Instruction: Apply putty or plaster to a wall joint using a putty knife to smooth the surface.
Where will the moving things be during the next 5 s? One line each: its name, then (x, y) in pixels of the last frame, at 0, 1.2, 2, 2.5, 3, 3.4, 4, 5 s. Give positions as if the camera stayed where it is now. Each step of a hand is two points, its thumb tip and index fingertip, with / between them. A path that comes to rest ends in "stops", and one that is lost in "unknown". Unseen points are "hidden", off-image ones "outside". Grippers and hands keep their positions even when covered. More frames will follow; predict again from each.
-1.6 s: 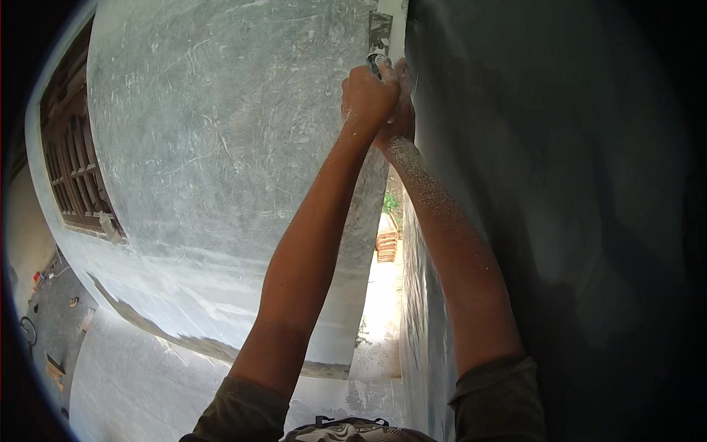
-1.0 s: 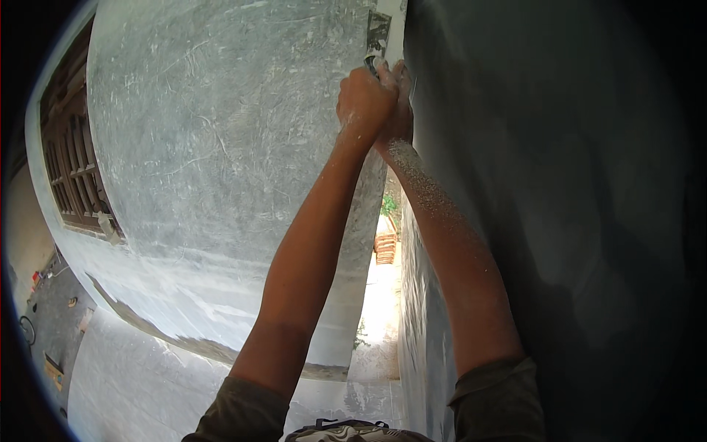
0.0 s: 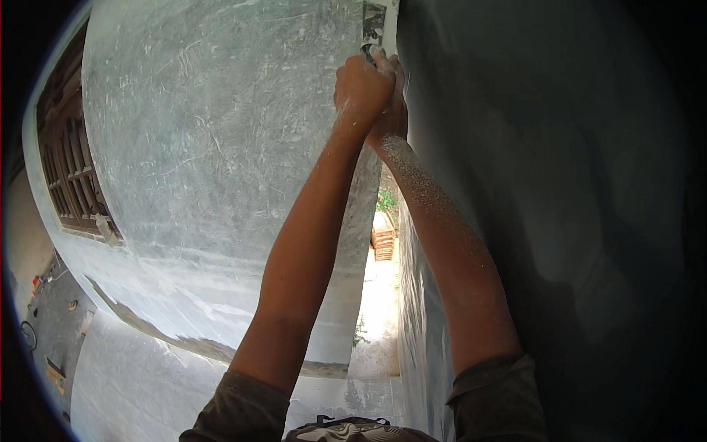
putty knife with black and yellow handle: (371, 43) (370, 45) (367, 44) (370, 28) (376, 21) (373, 19) (372, 50) (369, 71)
left hand: (385, 50)/(369, 68) (381, 50)/(369, 71) (377, 47)/(365, 66) (379, 42)/(362, 58) (385, 31)/(369, 50) (381, 30)/(366, 49) (379, 58)/(362, 71) (383, 76)/(369, 102)
right hand: (360, 86)/(391, 52) (361, 94)/(388, 58) (365, 88)/(397, 60) (367, 87)/(391, 59) (367, 89)/(393, 53) (364, 92)/(392, 57) (365, 94)/(395, 58) (363, 114)/(379, 90)

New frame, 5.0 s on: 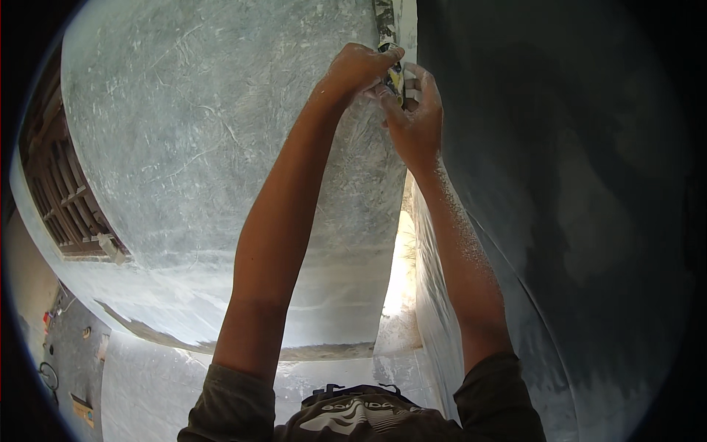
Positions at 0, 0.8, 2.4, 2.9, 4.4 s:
putty knife with black and yellow handle: (389, 46) (397, 75) (388, 78) (395, 68) (385, 78)
left hand: (404, 51)/(387, 77) (364, 40)/(375, 6) (353, 46)/(372, 3) (355, 47)/(371, 4) unknown
right hand: (388, 90)/(400, 65) (393, 104)/(403, 81) (388, 102)/(396, 75) (393, 97)/(399, 70) (387, 107)/(393, 80)

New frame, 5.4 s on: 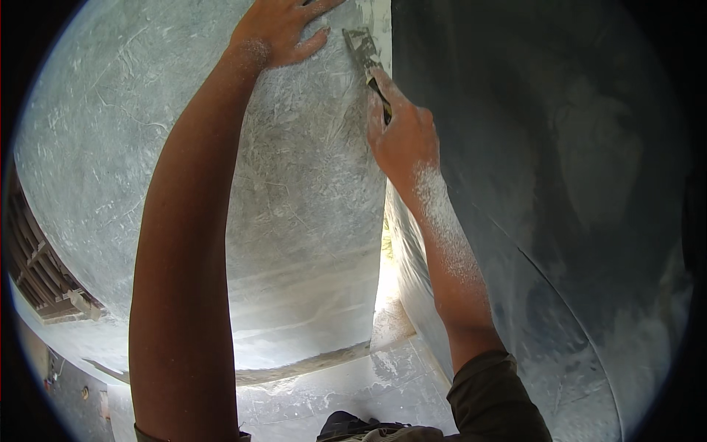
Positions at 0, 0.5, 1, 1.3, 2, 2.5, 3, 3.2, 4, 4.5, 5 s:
putty knife with black and yellow handle: (370, 69) (376, 53) (371, 58) (371, 50) (371, 45) (368, 60) (371, 44) (376, 66) (375, 48) (376, 61) (375, 50)
right hand: (376, 103)/(379, 75) (378, 85)/(381, 57) (375, 93)/(378, 64) (377, 83)/(380, 57) (377, 76)/(380, 51) (373, 86)/(377, 59) (375, 78)/(378, 53) (379, 90)/(382, 64) (380, 78)/(383, 52) (379, 88)/(382, 60) (382, 79)/(385, 56)

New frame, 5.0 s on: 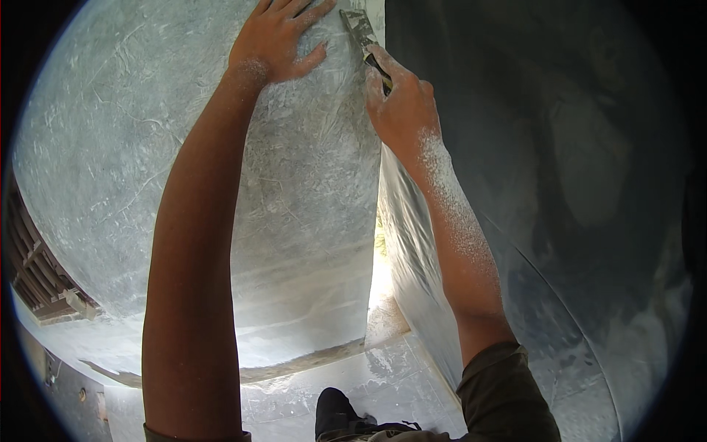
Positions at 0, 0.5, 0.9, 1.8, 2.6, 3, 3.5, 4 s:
putty knife with black and yellow handle: (368, 48) (370, 57) (369, 42) (367, 40) (370, 39) (365, 33) (369, 50) (369, 34)
right hand: (374, 76)/(377, 53) (373, 81)/(376, 53) (369, 68)/(373, 46) (372, 72)/(377, 51) (375, 65)/(379, 47) (375, 57)/(377, 42) (374, 72)/(378, 53) (375, 56)/(379, 39)

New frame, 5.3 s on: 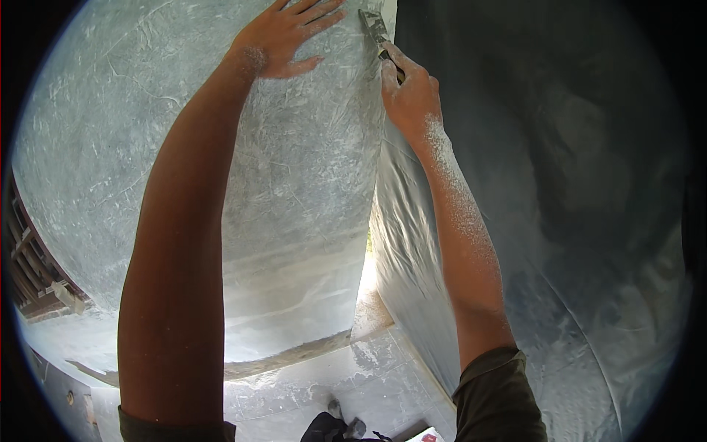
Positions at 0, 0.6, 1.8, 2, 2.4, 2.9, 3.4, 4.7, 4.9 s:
putty knife with black and yellow handle: (382, 43) (383, 28) (388, 34) (391, 50) (391, 40) (392, 50) (390, 30) (388, 24) (391, 44)

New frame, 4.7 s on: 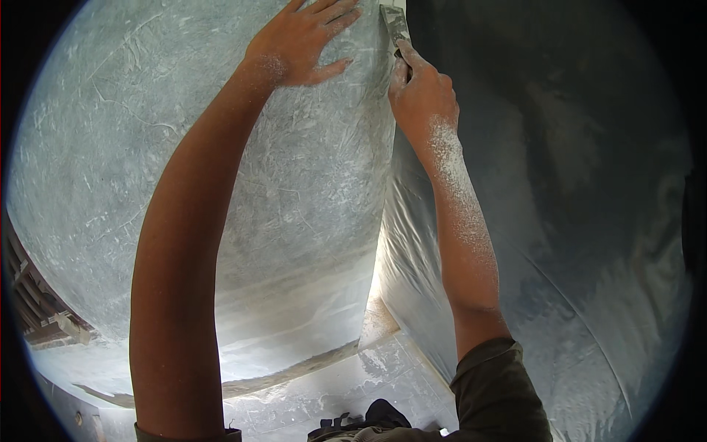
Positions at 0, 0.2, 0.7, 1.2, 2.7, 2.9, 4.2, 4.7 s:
putty knife with black and yellow handle: (400, 40) (403, 61) (404, 47) (405, 46) (406, 54) (405, 43) (404, 60) (412, 47)

